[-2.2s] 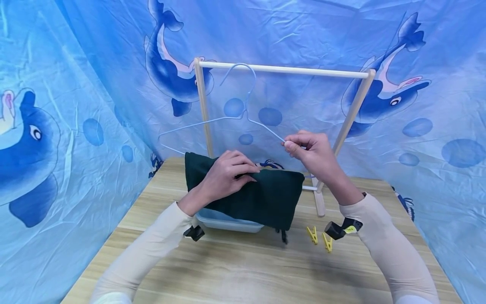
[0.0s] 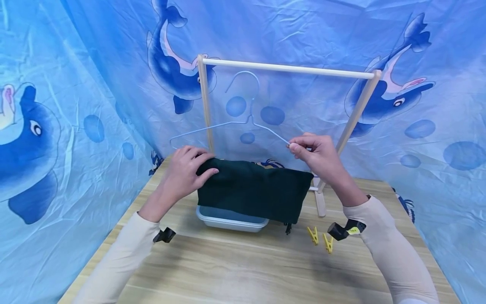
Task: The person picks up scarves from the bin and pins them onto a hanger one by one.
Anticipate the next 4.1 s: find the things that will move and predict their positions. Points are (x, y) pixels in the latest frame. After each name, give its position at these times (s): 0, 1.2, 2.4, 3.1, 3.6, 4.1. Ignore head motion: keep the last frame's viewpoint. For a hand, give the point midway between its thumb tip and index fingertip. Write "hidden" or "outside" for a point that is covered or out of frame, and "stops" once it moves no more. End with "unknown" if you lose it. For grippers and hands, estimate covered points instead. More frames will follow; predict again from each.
dark green scarf: (251, 191) (249, 190) (245, 192) stops
left hand: (210, 164) (201, 157) (217, 169) (258, 177) (259, 177) (229, 164)

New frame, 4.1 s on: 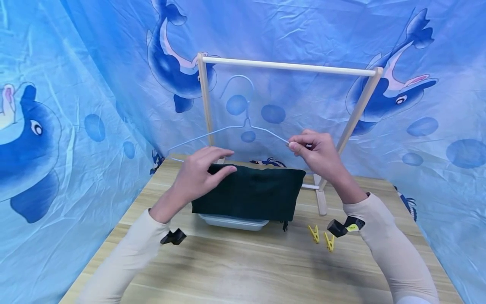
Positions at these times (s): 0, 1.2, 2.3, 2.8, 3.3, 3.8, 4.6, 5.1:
light blue wire hanger: (248, 127) (252, 125) (248, 124) (244, 120) (243, 118) (242, 116) (245, 120) (245, 121)
dark green scarf: (245, 193) (248, 189) (245, 190) (238, 184) (239, 182) (239, 183) stops
left hand: (230, 163) (189, 144) (182, 142) (177, 139) stops
right hand: (286, 144) (289, 141) (293, 139) (325, 145) (339, 176) (331, 209) (328, 231) (324, 232)

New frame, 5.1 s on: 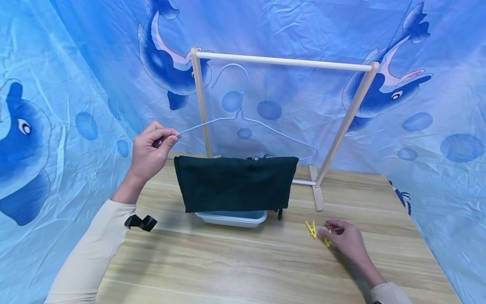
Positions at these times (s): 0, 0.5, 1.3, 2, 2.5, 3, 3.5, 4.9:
yellow clothespin: (327, 240) (327, 236) (330, 225) (328, 206) (317, 183) (271, 166) (222, 150) (186, 155)
right hand: (320, 228) (319, 231) (325, 226) (328, 207) (316, 183) (271, 166) (219, 148) (180, 147)

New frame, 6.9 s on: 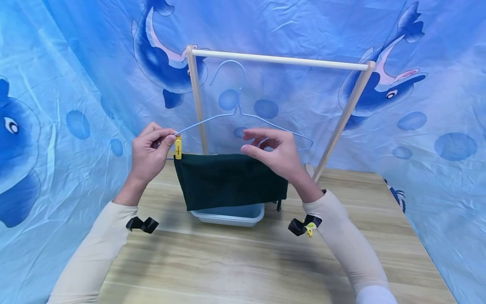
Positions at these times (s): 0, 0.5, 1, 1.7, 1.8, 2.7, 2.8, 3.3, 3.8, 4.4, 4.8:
yellow clothespin: (310, 231) (310, 231) (310, 231) (310, 231) (310, 231) (309, 221) (311, 220) (315, 206) (317, 196) (318, 161) (310, 152)
right hand: (239, 140) (280, 157) (299, 189) (305, 218) (305, 219) (301, 222) (302, 220) (309, 208) (317, 199) (321, 165) (315, 154)

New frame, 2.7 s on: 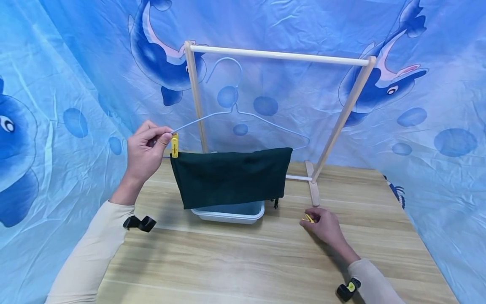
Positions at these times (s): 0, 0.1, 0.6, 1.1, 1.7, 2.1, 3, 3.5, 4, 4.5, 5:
light blue wire hanger: (235, 112) (235, 112) (234, 113) (236, 114) (235, 113) (235, 115) (235, 115) (238, 117) (239, 121) (241, 124) (237, 119)
yellow clothespin: (308, 219) (311, 218) (314, 204) (317, 195) (319, 161) (311, 151) (296, 147) (293, 152) (290, 156) (289, 157) (289, 149)
right hand: (300, 219) (302, 217) (308, 206) (316, 196) (321, 163) (315, 151) (300, 144) (296, 148) (293, 151) (289, 156) (290, 148)

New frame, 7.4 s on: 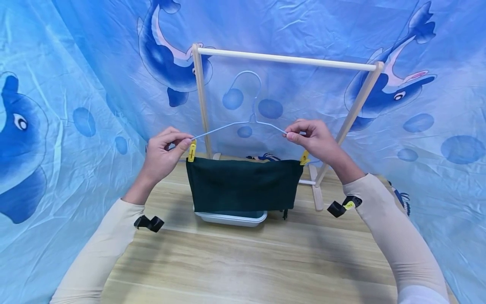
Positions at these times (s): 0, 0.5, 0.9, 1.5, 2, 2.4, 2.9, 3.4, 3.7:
light blue wire hanger: (253, 122) (261, 117) (280, 117) (309, 121) (327, 116) (336, 99) (335, 84) (325, 87) (321, 92)
dark green scarf: (245, 185) (250, 181) (264, 185) (288, 187) (304, 183) (309, 171) (313, 155) (309, 151) (305, 151)
yellow clothespin: (192, 151) (198, 146) (212, 146) (239, 142) (256, 134) (265, 117) (274, 101) stops
yellow clothespin: (305, 158) (312, 156) (332, 160) (362, 171) (379, 172) (385, 160) (380, 145) (364, 141) (359, 143)
left hand: (185, 140) (170, 120) (182, 116) (199, 121) stops
right hand: (283, 135) (292, 132) (311, 133) (342, 142) (360, 138) (369, 122) (364, 107) (350, 105) (345, 109)

